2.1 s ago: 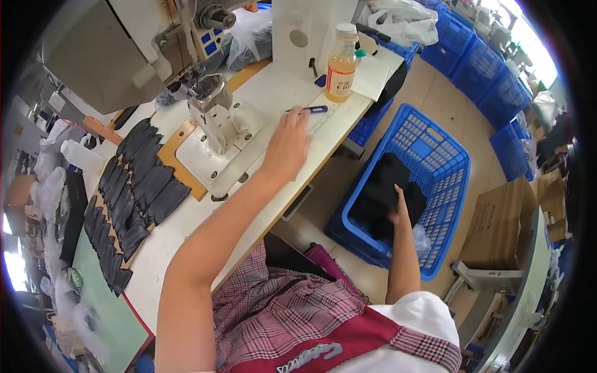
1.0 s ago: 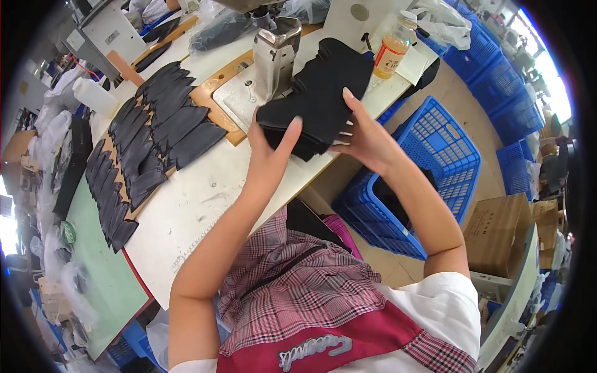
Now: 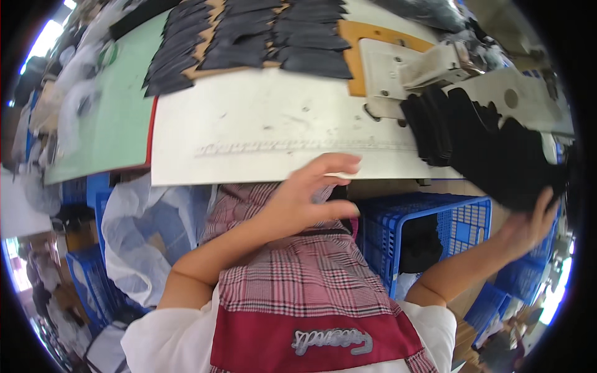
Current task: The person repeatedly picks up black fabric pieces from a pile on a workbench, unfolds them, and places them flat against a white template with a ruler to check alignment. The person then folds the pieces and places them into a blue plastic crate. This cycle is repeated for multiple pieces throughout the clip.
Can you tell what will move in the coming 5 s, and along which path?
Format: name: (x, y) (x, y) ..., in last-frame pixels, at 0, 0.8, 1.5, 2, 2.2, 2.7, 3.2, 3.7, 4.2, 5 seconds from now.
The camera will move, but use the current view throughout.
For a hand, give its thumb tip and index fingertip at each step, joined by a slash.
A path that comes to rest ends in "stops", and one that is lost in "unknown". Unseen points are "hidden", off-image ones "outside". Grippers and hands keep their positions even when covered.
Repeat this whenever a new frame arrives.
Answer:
large wavy black fabric piece: (508, 166) (282, 144) (288, 132) (288, 132) (288, 132) (288, 132) (288, 132) (288, 132) (288, 132) (294, 131)
small curved black fabric piece: hidden (293, 59) (360, 37) (293, 132) (285, 129) (288, 149) (289, 147) (289, 145) (258, 156) hidden
left hand: (351, 209)/(359, 162) (254, 169)/(251, 138) (285, 89)/(288, 71) (263, 149)/(263, 149) (253, 134)/(254, 133) (258, 158)/(252, 156) (255, 155)/(251, 137) (255, 153)/(251, 138) (328, 177)/(324, 127) (297, 189)/(304, 146)
right hand: (544, 196)/(549, 180) (307, 85)/(307, 59) (395, 48)/(390, 42) (323, 126)/(329, 120) (326, 125)/(328, 121) (334, 143)/(337, 131) (328, 142)/(334, 125) (329, 142)/(334, 125) (327, 146)/(329, 138) (437, 137)/(457, 125)

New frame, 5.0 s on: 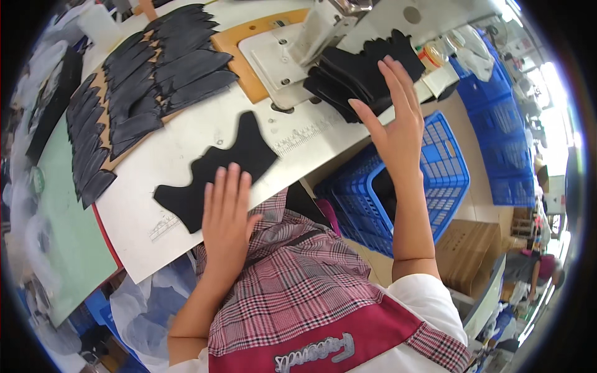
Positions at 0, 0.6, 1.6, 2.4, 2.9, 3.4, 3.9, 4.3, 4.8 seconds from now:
large wavy black fabric piece: (224, 168) (71, 246) stops
large wavy black fabric piece: hidden (342, 84) (192, 203) (190, 169) stops
small curved black fabric piece: hidden hidden (60, 206) (236, 190) (207, 190) (197, 183) (196, 185) (197, 183) (179, 203)
left hand: (256, 217)/(240, 177) (83, 247)/(73, 241) (46, 209)/(48, 204) (210, 209)/(214, 188) (183, 215)/(182, 214) (179, 204)/(169, 200) (178, 206)/(165, 196) (178, 206)/(165, 196) (254, 199)/(205, 157)
right hand: (360, 99)/(375, 77) (326, 128)/(317, 103) (197, 218)/(165, 210) (259, 180)/(261, 169) (241, 170)/(238, 157) (225, 158)/(223, 146) (225, 159)/(223, 144) (225, 161)/(224, 147) (230, 161)/(226, 151)

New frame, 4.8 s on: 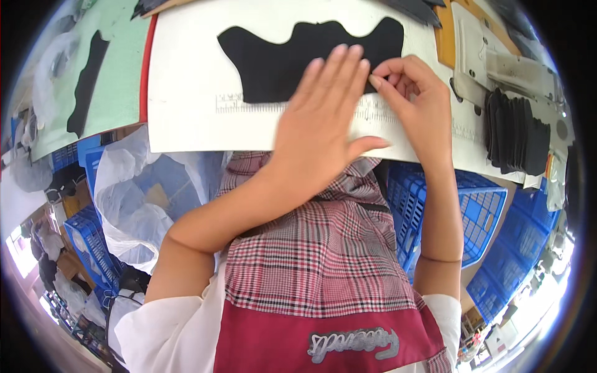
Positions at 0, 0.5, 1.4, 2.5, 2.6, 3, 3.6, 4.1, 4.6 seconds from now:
large wavy black fabric piece: (300, 61) (325, 62) (90, 72) (87, 79) stops
large wavy black fabric piece: hidden hidden (367, 97) (355, 108) stops
small curved black fabric piece: hidden hidden hidden outside outside outside hidden (364, 91) (366, 71)
left hand: (378, 143)/(361, 62) (306, 150)/(272, 61) (98, 84)/(88, 79) outside (324, 1)/outside outside unknown
right hand: (376, 85)/(379, 73) (369, 119)/(406, 77) (337, 155)/(342, 114) outside outside outside outside (399, 109)/(399, 101) (410, 89)/(411, 78)

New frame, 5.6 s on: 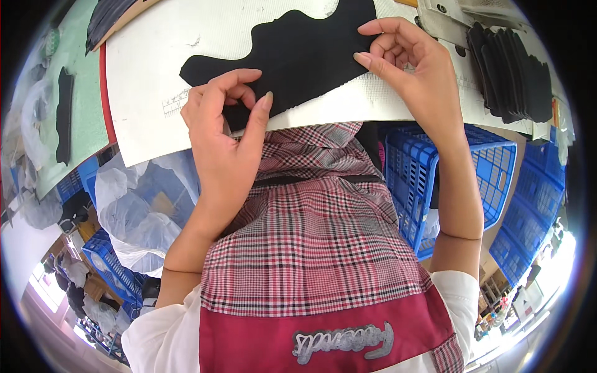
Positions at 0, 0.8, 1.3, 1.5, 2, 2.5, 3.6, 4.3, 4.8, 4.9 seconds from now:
large wavy black fabric piece: (289, 58) (289, 58) (289, 58) (289, 58) (289, 58) (310, 103) (64, 114) stops
small curved black fabric piece: (303, 79) (305, 80) (305, 77) (273, 87) hidden hidden hidden hidden hidden hidden
right hand: (362, 60)/(362, 36) (363, 58)/(368, 42) (359, 61)/(362, 37) (361, 59)/(364, 34) (324, 124)/(348, 57) (518, 93)/(527, 87) (259, 111)/(274, 51) outside outside outside

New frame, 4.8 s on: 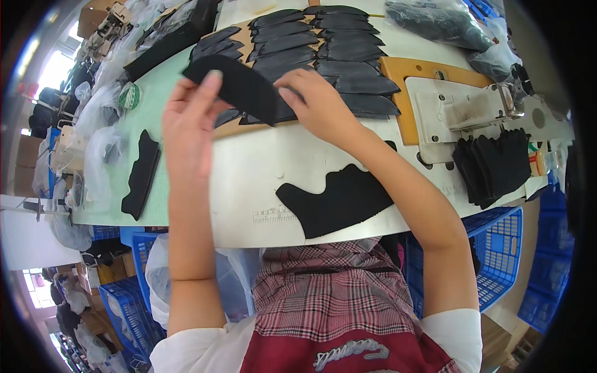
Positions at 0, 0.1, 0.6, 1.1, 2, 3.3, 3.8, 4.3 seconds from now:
small curved black fabric piece: (238, 86) (284, 101) (347, 202) (337, 175) (344, 194) stops
left hand: (212, 76)/(207, 73) (253, 89)/(245, 79) (319, 215)/(317, 207) (307, 174)/(307, 169) (314, 203)/(308, 184) (311, 201)/(307, 180) (312, 202)/(305, 179) (349, 254)/(324, 190)
right hand: (287, 91)/(281, 83) (309, 84)/(283, 97) (372, 195)/(373, 186) (367, 181)/(370, 170) (383, 185)/(384, 172) (380, 188)/(381, 175) (379, 188)/(380, 175) (381, 190)/(385, 167)

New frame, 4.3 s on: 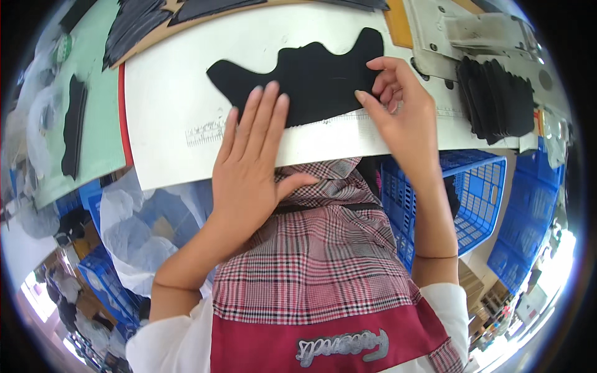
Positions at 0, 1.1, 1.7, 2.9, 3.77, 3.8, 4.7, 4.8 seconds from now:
large wavy black fabric piece: (303, 79) (303, 79) (295, 123) (73, 133) stops
large wavy black fabric piece: hidden hidden (494, 110) (429, 110) (176, 218) (171, 221) (190, 185) (193, 177)
left hand: (323, 181)/(285, 94) (228, 130)/(207, 96) (204, 158)/(196, 115) (141, 104)/(109, 72) (119, 186)/(128, 181) (119, 184)/(128, 180) (135, 161)/(139, 157) (135, 160)/(138, 156)
right hand: (364, 99)/(371, 69) (508, 109)/(517, 105) (488, 140)/(497, 121) (430, 133)/(429, 97) (290, 168)/(268, 95) (288, 163)/(267, 96) (275, 157)/(250, 95) (297, 162)/(271, 99)

